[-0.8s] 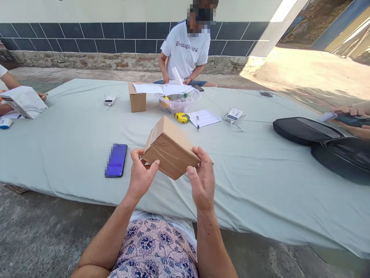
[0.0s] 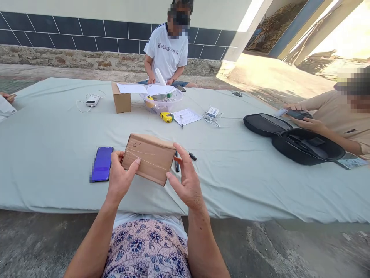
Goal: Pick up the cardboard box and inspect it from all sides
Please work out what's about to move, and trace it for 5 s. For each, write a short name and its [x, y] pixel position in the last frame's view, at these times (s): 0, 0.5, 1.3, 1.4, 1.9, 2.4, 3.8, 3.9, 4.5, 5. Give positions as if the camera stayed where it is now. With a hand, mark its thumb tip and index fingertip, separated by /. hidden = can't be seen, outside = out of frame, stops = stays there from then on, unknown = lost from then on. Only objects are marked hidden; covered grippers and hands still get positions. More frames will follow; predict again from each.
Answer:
taped cardboard box with black scribbles: [149, 158] [150, 161] [151, 161] [151, 161] [152, 160] [151, 158] [155, 155] [157, 157] [159, 170] [168, 160]
left hand: [137, 159]/[125, 155] [141, 160]/[129, 152] [157, 173]/[135, 146] [157, 172]/[134, 145] [156, 169]/[134, 143] [154, 171]/[133, 143] [147, 184]/[134, 148] [146, 188]/[131, 148] [125, 170]/[128, 144] [131, 157]/[142, 152]
right hand: [168, 171]/[175, 145] [171, 165]/[175, 149] [172, 162]/[170, 159] [172, 161]/[170, 160] [174, 160]/[171, 159] [167, 161]/[166, 161] [177, 155]/[194, 141] [186, 152]/[194, 143] [199, 153]/[187, 150] [202, 156]/[197, 146]

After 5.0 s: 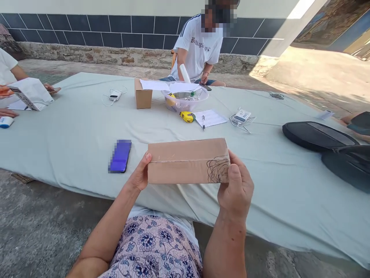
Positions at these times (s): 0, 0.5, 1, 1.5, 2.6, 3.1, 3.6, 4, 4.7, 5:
taped cardboard box with black scribbles: [188, 161] [182, 150] [180, 146] [179, 155] [174, 156] [178, 149] [179, 153] [176, 153] [169, 157] [175, 157]
left hand: [151, 153]/[161, 149] [148, 148]/[156, 148] [151, 150]/[158, 147] [144, 151]/[152, 146] [144, 147]/[146, 146] [140, 146]/[151, 148] [139, 149]/[151, 139] [148, 153]/[146, 137] [146, 151]/[145, 144] [146, 152]/[145, 144]
right hand: [232, 163]/[225, 150] [203, 161]/[226, 146] [159, 174]/[207, 148] [204, 162]/[236, 145] [212, 160]/[209, 151] [220, 161]/[214, 148] [221, 159]/[211, 148] [195, 167]/[209, 148] [193, 171]/[203, 148] [199, 169]/[207, 149]

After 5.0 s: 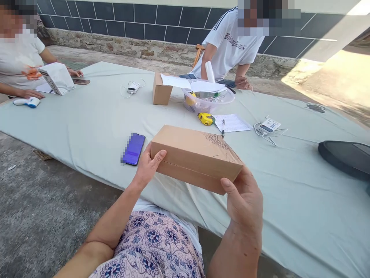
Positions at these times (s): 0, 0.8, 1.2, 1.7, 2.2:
taped cardboard box with black scribbles: [195, 158] [188, 155] [199, 159] [203, 160] [200, 159]
left hand: [165, 149]/[163, 140] [165, 150]/[156, 138] [174, 153]/[163, 139] [175, 156]/[165, 141] [175, 156]/[162, 140]
right hand: [222, 175]/[233, 155] [220, 172]/[225, 152] [233, 173]/[235, 155] [224, 169]/[236, 157] [220, 168]/[231, 156]

